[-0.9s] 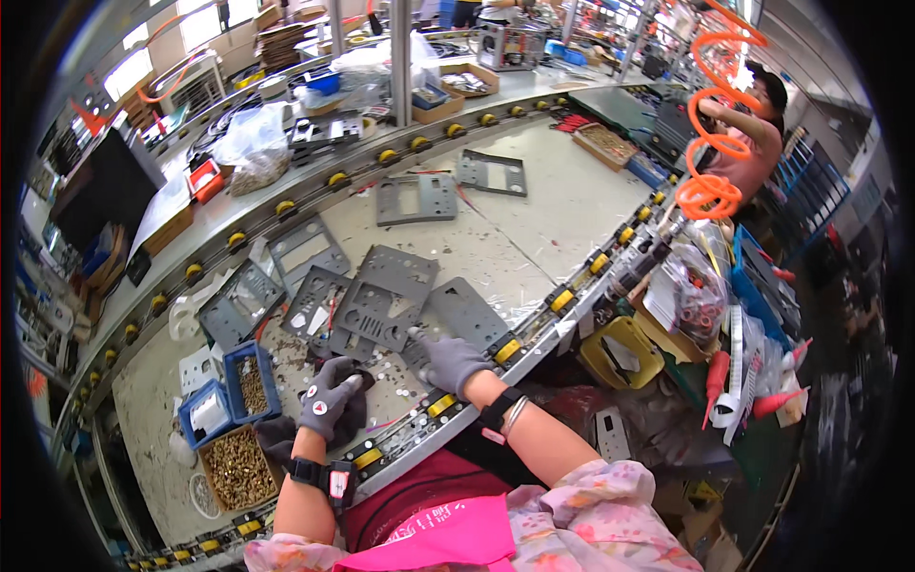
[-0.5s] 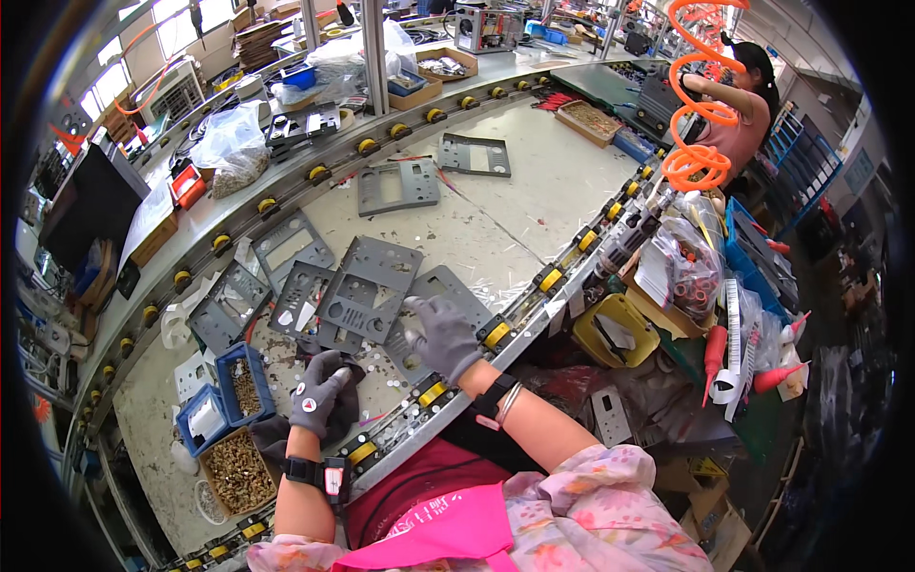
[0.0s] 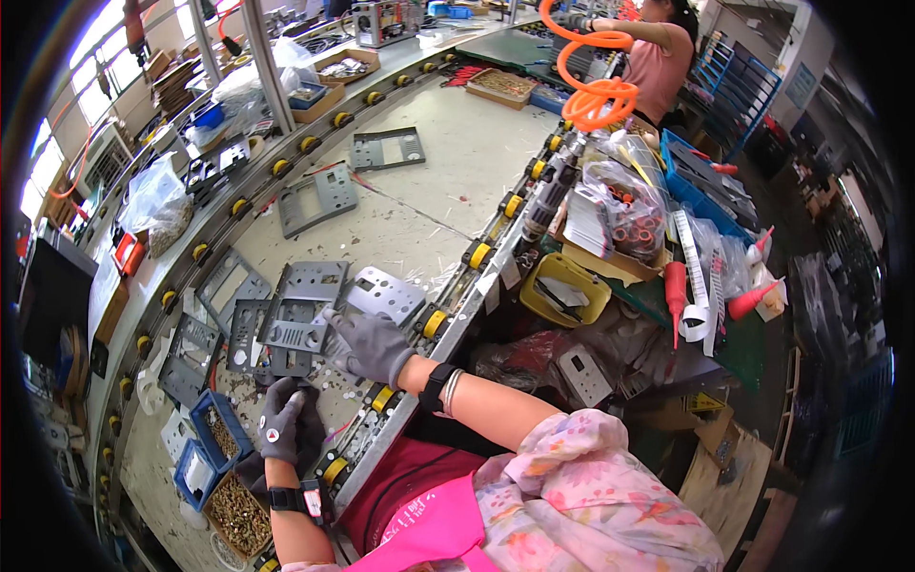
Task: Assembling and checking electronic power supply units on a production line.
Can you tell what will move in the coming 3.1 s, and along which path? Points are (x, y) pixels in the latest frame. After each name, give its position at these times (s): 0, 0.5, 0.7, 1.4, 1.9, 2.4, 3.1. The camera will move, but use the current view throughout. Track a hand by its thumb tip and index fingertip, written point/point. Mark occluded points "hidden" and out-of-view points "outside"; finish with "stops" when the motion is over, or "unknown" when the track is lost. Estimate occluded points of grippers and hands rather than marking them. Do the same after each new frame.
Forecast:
dark gray cloth: (306, 429) (302, 425) (300, 423) (295, 429) (293, 463) (293, 463) hidden
left hand: (300, 399)/(294, 381) (287, 399)/(283, 384) (285, 395)/(281, 382) (287, 390)/(278, 374) (354, 404)/(337, 391) (359, 408)/(345, 405) (346, 400)/(336, 400)
right hand: (345, 362)/(332, 317) (347, 366)/(333, 337) (344, 343)/(336, 322) (724, 345)/(729, 337) (601, 389)/(613, 374) (530, 411)/(535, 388) (504, 420)/(512, 380)

